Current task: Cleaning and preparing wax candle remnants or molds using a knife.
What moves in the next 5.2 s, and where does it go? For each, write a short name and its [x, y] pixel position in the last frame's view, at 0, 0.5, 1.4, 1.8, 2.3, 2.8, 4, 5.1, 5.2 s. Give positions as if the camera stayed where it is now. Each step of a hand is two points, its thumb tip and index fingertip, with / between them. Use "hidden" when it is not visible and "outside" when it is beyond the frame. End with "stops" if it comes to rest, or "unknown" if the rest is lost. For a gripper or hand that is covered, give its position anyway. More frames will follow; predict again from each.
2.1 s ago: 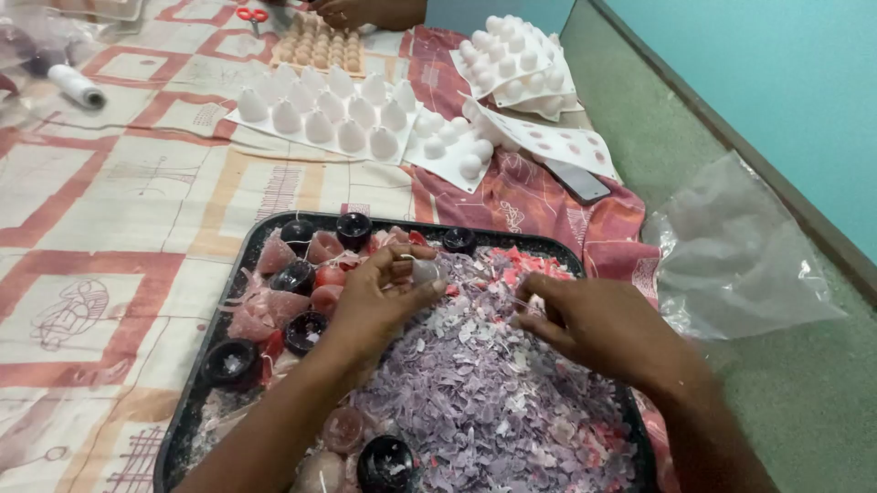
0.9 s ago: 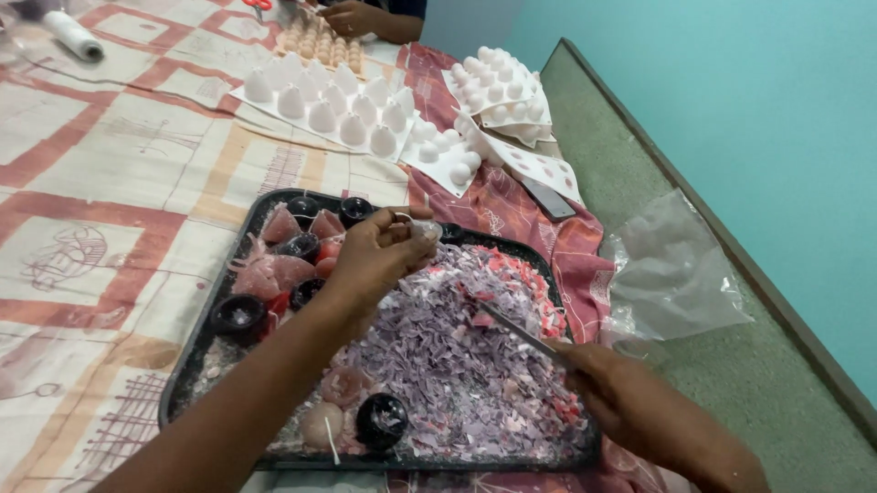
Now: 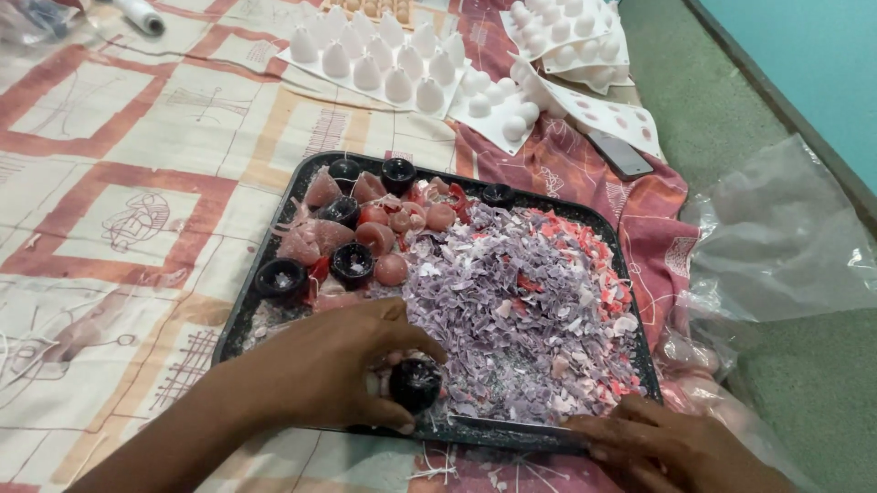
knife with cream handle: [548, 430] [538, 376] [590, 339] [568, 391] [481, 424] [507, 372] [486, 330] [611, 306] [603, 269]
small grey-lilac candle: [402, 273] [338, 277] hidden hidden hidden hidden hidden hidden hidden
round black wax candle: [415, 383] [404, 275] [361, 282] [355, 294] [347, 308] [330, 300] [353, 306] [412, 321] [428, 343]
left hand: [410, 433]/[442, 368] [397, 293]/[403, 265] [388, 301]/[391, 268] [402, 351]/[401, 279] [365, 331]/[350, 281] [349, 324]/[339, 271] [388, 323]/[372, 277] [455, 320]/[446, 265] [481, 280]/[482, 251]
right hand: [613, 467]/[576, 419] [609, 421]/[576, 371] [618, 374]/[615, 347] [631, 422]/[611, 396] [564, 465]/[513, 422] [566, 425]/[544, 376] [526, 379]/[516, 335] [658, 350]/[636, 304] [640, 311]/[642, 275]

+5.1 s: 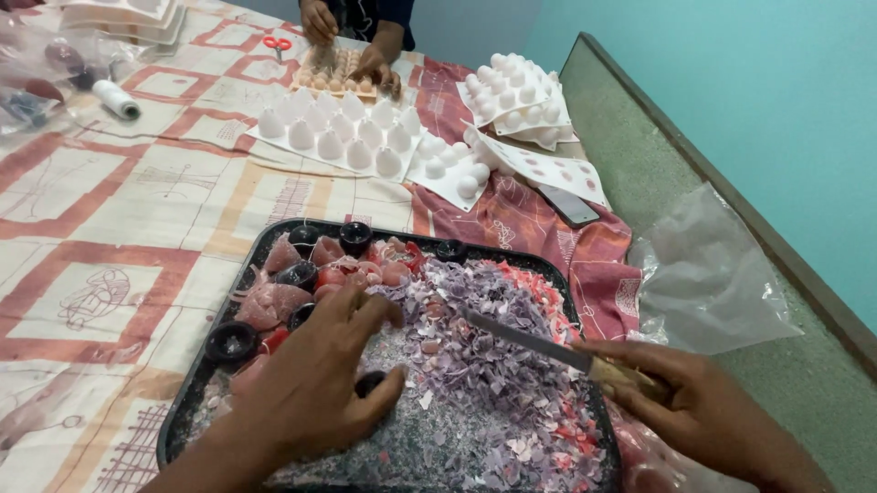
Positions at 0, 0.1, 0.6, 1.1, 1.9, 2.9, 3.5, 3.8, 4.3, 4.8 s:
knife with cream handle: [562, 355] [555, 319] [557, 268] [574, 315] [502, 229] [518, 256] [506, 251] [512, 241] [493, 253] [488, 261]
small grey-lilac candle: hidden hidden [505, 288] [484, 271] [492, 266] [487, 259] [494, 272] [502, 276] [498, 278] hidden
round black wax candle: [370, 386] [385, 409] stops
left hand: [405, 382]/[394, 329] [427, 342]/[424, 314] [520, 300]/[507, 277] [470, 263]/[487, 246] [482, 260]/[493, 244] [472, 245]/[485, 247] [480, 254]/[493, 258] [491, 266]/[499, 268] [488, 276]/[492, 266] [485, 274]/[490, 277]
right hand: [608, 395]/[585, 351] [591, 357]/[592, 322] [574, 320]/[580, 297] [570, 324]/[598, 303] [528, 256]/[529, 249] [537, 268]/[531, 239] [527, 266]/[520, 240] [507, 279]/[524, 232] [494, 288]/[506, 238] [484, 296]/[496, 249]

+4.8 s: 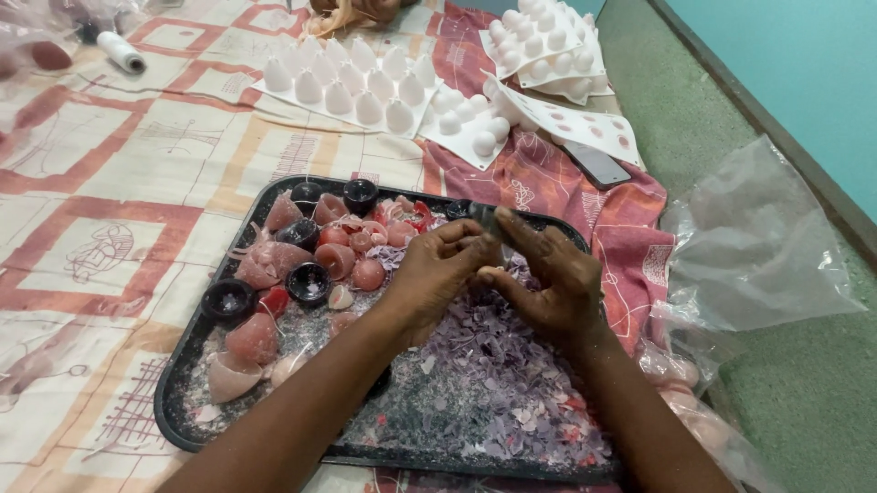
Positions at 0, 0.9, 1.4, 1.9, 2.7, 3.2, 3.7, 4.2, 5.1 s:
knife with cream handle: [491, 226] [465, 249] [483, 223] [468, 253] [540, 167] [539, 252] [531, 263] [515, 271] [512, 266]
small grey-lilac candle: hidden hidden hidden hidden [503, 236] [476, 231] [473, 232] [475, 244] [461, 238]
left hand: [488, 240]/[495, 243] [489, 249]/[501, 244] [489, 241]/[494, 248] [485, 251]/[495, 250] [493, 239]/[494, 222] [470, 233]/[478, 210] [471, 232]/[475, 213] [476, 247]/[475, 227] [459, 236]/[461, 221]
right hand: [486, 265]/[500, 212] [485, 272]/[482, 239] [479, 273]/[505, 208] [487, 271]/[482, 240] [551, 203]/[546, 160] [570, 281]/[537, 236] [557, 290]/[532, 258] [565, 303]/[523, 273] [546, 284]/[512, 255]

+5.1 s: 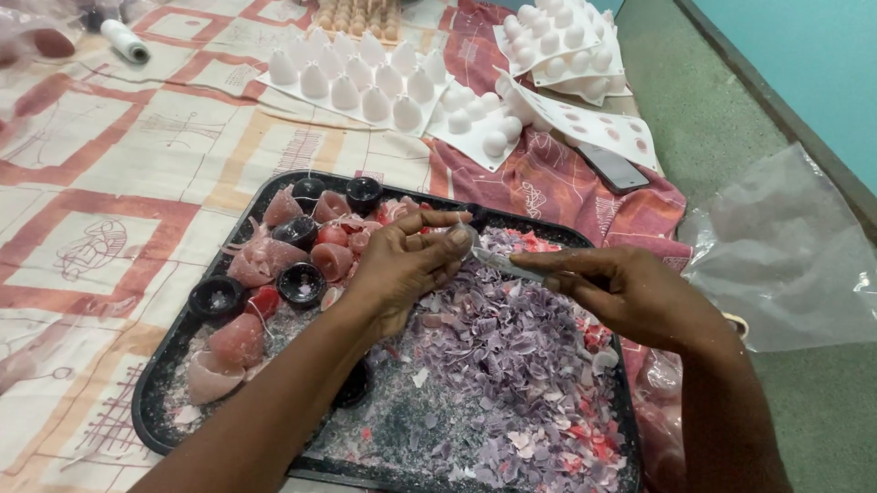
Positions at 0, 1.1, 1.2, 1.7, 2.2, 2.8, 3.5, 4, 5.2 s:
small grey-lilac candle: [465, 237] [460, 227] [469, 234] [477, 236] [495, 245] [485, 237] [482, 245] [477, 239] [486, 245]
left hand: [462, 235]/[465, 220] [459, 229]/[456, 214] [469, 237]/[469, 219] [470, 239]/[476, 220] [482, 244]/[490, 223] [479, 243]/[484, 217] [483, 255]/[487, 225] [475, 242]/[484, 223] [481, 248]/[488, 221]
right hand: [553, 289]/[518, 257] [531, 280]/[530, 264] [527, 271]/[532, 257] [512, 269]/[517, 250] [519, 267]/[512, 277] [519, 273]/[526, 258] [509, 280]/[513, 272] [512, 274]/[510, 277] [532, 275]/[527, 272]

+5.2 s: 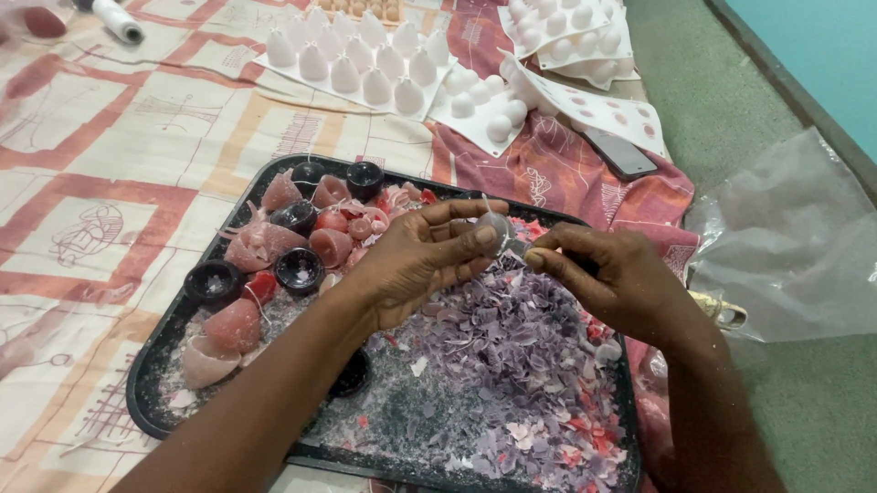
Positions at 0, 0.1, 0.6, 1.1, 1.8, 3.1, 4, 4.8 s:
knife with cream handle: [541, 255] [541, 255] [553, 264] [547, 264] [548, 262] [552, 252] [545, 255] [565, 203]
left hand: [487, 234]/[495, 208] [488, 236]/[494, 208] [490, 243]/[496, 214] [489, 240]/[502, 221] [490, 238]/[510, 221] [492, 240]/[502, 204] [487, 237]/[496, 204] [497, 234]/[516, 210]
right hand: [539, 263]/[533, 260] [536, 263]/[534, 260] [529, 271]/[532, 262] [525, 269]/[520, 262] [530, 267]/[525, 267] [534, 258]/[545, 242] [521, 258]/[523, 255] [565, 212]/[564, 224]

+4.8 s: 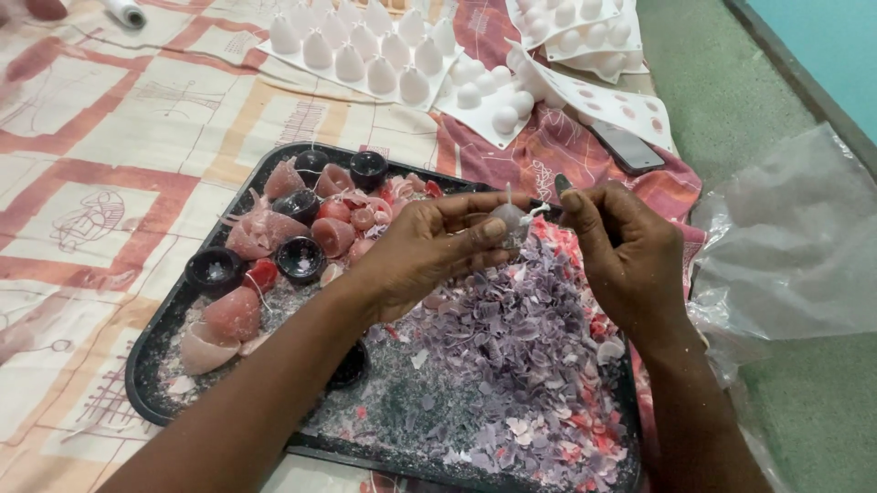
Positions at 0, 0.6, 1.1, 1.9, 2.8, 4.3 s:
knife with cream handle: [569, 196] [570, 224] [570, 227] [594, 216] [593, 190] [544, 181]
small grey-lilac candle: [508, 225] [496, 223] [511, 246] [523, 244] [491, 222] [482, 208]
left hand: [498, 226]/[519, 203] [501, 248]/[506, 206] [509, 266]/[528, 229] [518, 266]/[534, 224] [499, 234]/[512, 198] [483, 215]/[491, 181]
right hand: [569, 204]/[567, 217] [523, 246]/[534, 209] [539, 232]/[531, 226] [552, 216]/[554, 217] [604, 228]/[590, 195] [572, 211]/[556, 173]

